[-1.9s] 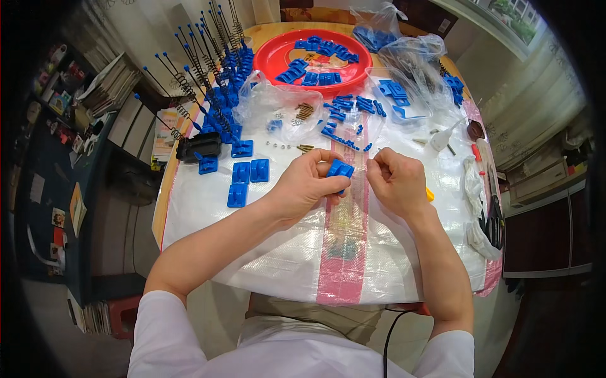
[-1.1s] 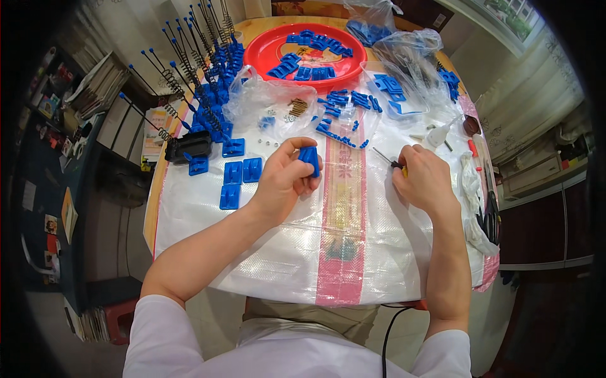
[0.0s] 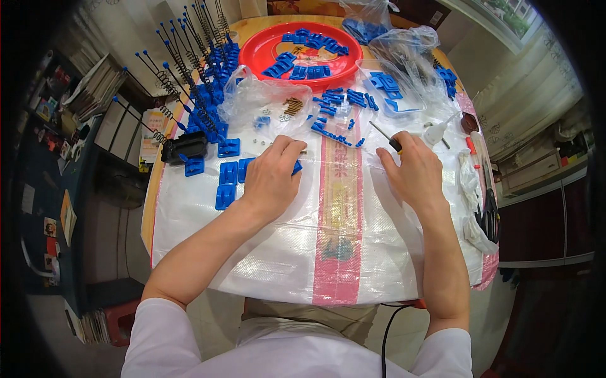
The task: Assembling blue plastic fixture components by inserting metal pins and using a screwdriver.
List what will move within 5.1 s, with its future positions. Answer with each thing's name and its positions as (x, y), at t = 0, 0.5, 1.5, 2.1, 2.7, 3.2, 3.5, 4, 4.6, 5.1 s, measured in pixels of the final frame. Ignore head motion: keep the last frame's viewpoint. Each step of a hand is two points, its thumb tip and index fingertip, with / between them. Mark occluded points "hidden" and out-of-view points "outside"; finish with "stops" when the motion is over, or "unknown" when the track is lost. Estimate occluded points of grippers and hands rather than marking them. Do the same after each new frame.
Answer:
yellow-handled screwdriver: (396, 145) (389, 152) (375, 161) (368, 143) (362, 164) (361, 164) (360, 167) (363, 170) hidden hidden
left hand: (294, 167)/(304, 147) (302, 164)/(303, 160) (305, 168)/(311, 161) (309, 153)/(313, 153) (307, 150)/(310, 152) (309, 152)/(311, 153) (312, 155)/(313, 153) (315, 161)/(317, 157) (319, 166)/(318, 157) (300, 153)/(309, 140)
right hand: (382, 151)/(396, 144) (378, 157)/(388, 151) (368, 163)/(373, 159) (370, 156)/(371, 137) (358, 170)/(370, 165) (358, 172)/(368, 166) (356, 176)/(371, 173) (360, 178)/(358, 162) (354, 190)/(329, 162) (377, 172)/(357, 157)

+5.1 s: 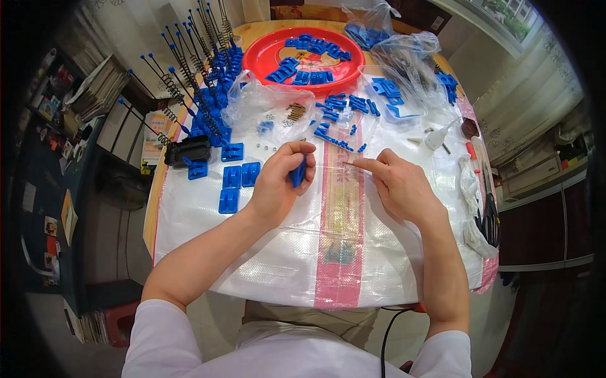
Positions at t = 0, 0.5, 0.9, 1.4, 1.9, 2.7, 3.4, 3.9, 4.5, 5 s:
blue plastic base plate: (298, 171) (306, 170) (308, 168) (327, 176) (327, 178) (324, 176) (324, 175) (329, 178) (332, 182) (337, 182)
yellow-handled screwdriver: hidden (371, 171) (383, 161) (403, 175) stops
brass screw pin: (349, 163) (349, 163) (349, 163) (349, 163) (349, 163) (349, 163) (346, 168) (341, 179) hidden hidden
left hand: (302, 158)/(311, 145) (304, 162)/(314, 145) (305, 158)/(313, 142) (331, 183)/(338, 156) (336, 195)/(337, 166) (332, 187)/(337, 162) (324, 187)/(332, 159) (328, 189)/(335, 160) (324, 193)/(329, 163) (273, 155)/(277, 149)
right hand: (378, 177)/(359, 162) (380, 176)/(364, 166) (389, 166)/(386, 160) (399, 158)/(405, 158) (356, 180)/(369, 182) (374, 158)/(375, 145) (356, 171)/(359, 167) (347, 187)/(350, 179) (347, 190)/(343, 179) (354, 185)/(351, 179)

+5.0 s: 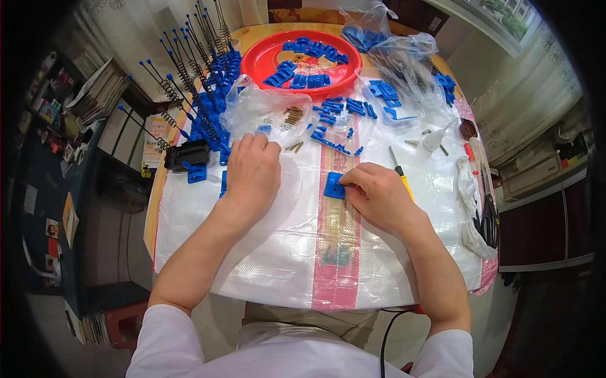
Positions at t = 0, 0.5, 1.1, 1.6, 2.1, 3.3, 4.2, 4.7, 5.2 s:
small blue plastic connector rod: hidden hidden hidden hidden (324, 138) (333, 179) (376, 159) stops
left hand: (272, 159)/(275, 153) (277, 159)/(278, 151) (325, 204)/(335, 177) (313, 176)/(316, 158) (315, 148)/(323, 136) (339, 175)/(342, 165) (327, 203)/(329, 164) (274, 181)/(270, 165) (224, 145)/(216, 143)
right hand: (351, 188)/(348, 182) (353, 189)/(354, 185) (356, 183)/(358, 179) (362, 167)/(365, 165) (363, 172)/(366, 171) (332, 202)/(340, 183) (371, 162)/(370, 152) (370, 163)/(368, 154) unknown

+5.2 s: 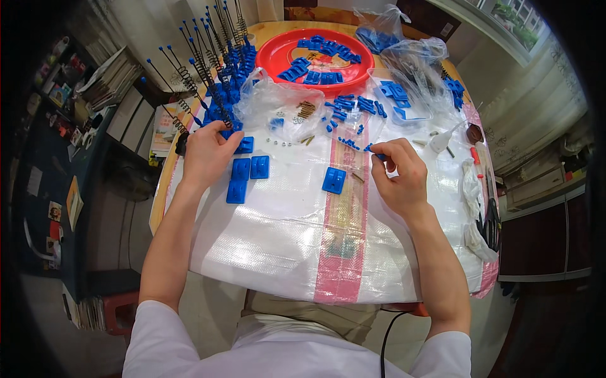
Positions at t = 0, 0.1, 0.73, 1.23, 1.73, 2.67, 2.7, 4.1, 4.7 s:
blue plastic base plate: (333, 180) (333, 180) (333, 180) (333, 180) (333, 180) (342, 165) (342, 165) (343, 170) (344, 171)
small blue plastic connector rod: (381, 157) (381, 157) (379, 158) (377, 159) (364, 169) (363, 165) (362, 164) hidden (350, 173)
blue plastic base plate with stem: (244, 146) (244, 146) (237, 154) stops
blue plastic base plate: (241, 169) (241, 169) (242, 170) (246, 167) (254, 158) stops
blue plastic base plate: (259, 167) (259, 167) (259, 167) (264, 168) (274, 167) stops
left hand: (237, 134)/(229, 132) (240, 133)/(235, 137) (227, 149)/(220, 146) (261, 188)/(257, 163) (278, 187)/(273, 152) (348, 175)/(351, 154) (347, 174)/(351, 152) (345, 184)/(346, 159) (347, 179)/(352, 160)

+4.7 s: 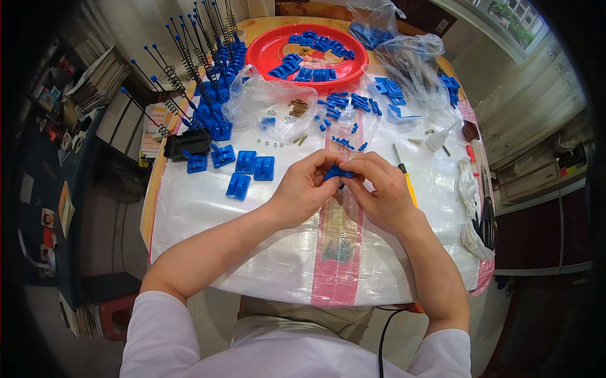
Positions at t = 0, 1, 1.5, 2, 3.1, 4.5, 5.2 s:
blue plastic base plate: (338, 173) (340, 168) (339, 167) (340, 170) (343, 166) (339, 160) (339, 168)
small blue plastic connector rod: (345, 175) (326, 156) (323, 157) (326, 159) (327, 158) (341, 224) (341, 224)
left hand: (341, 180)/(347, 160) (331, 163)/(336, 155) (332, 160)/(336, 154) (332, 163)/(335, 158) (332, 165)/(335, 153) (334, 171)/(337, 140) (336, 177)/(340, 150)
right hand: (348, 180)/(345, 166) (365, 173)/(368, 167) (361, 172)/(364, 164) (353, 182)/(356, 172) (354, 178)/(356, 167) (354, 172)/(355, 162) (350, 179)/(356, 173)

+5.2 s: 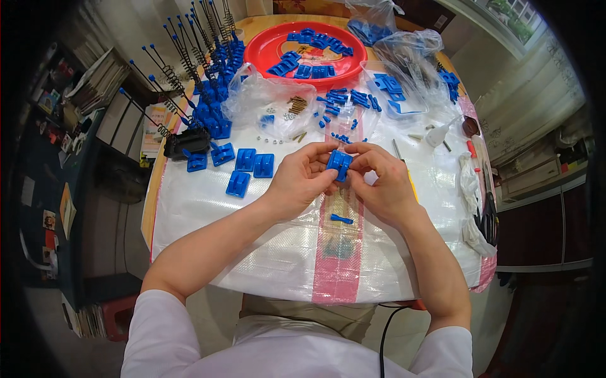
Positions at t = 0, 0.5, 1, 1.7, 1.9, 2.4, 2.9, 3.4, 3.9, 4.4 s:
blue plastic base plate: (339, 164) (349, 154) (350, 153) (343, 157) (339, 158) (335, 162) (332, 163) (330, 162) (332, 161) (336, 165)
small blue plastic connector rod: (342, 219) (342, 219) (332, 164) (335, 169) (335, 171) (337, 174) (334, 177) stops
left hand: (336, 173)/(340, 146) (335, 200)/(336, 184) (334, 172)/(332, 167) (333, 170)/(332, 156) (330, 176)/(330, 154) (329, 178)/(329, 151) (328, 181)/(333, 157) (327, 179)/(333, 156) (329, 178)/(335, 158) (329, 163)/(335, 164)
right hand: (350, 175)/(356, 169) (360, 164)/(366, 160) (361, 163)/(367, 162) (353, 168)/(361, 166) (349, 171)/(357, 167) (346, 175)/(353, 170) (342, 178)/(349, 171) (340, 179)/(342, 170) (343, 174)/(347, 164) (346, 171)/(349, 160)

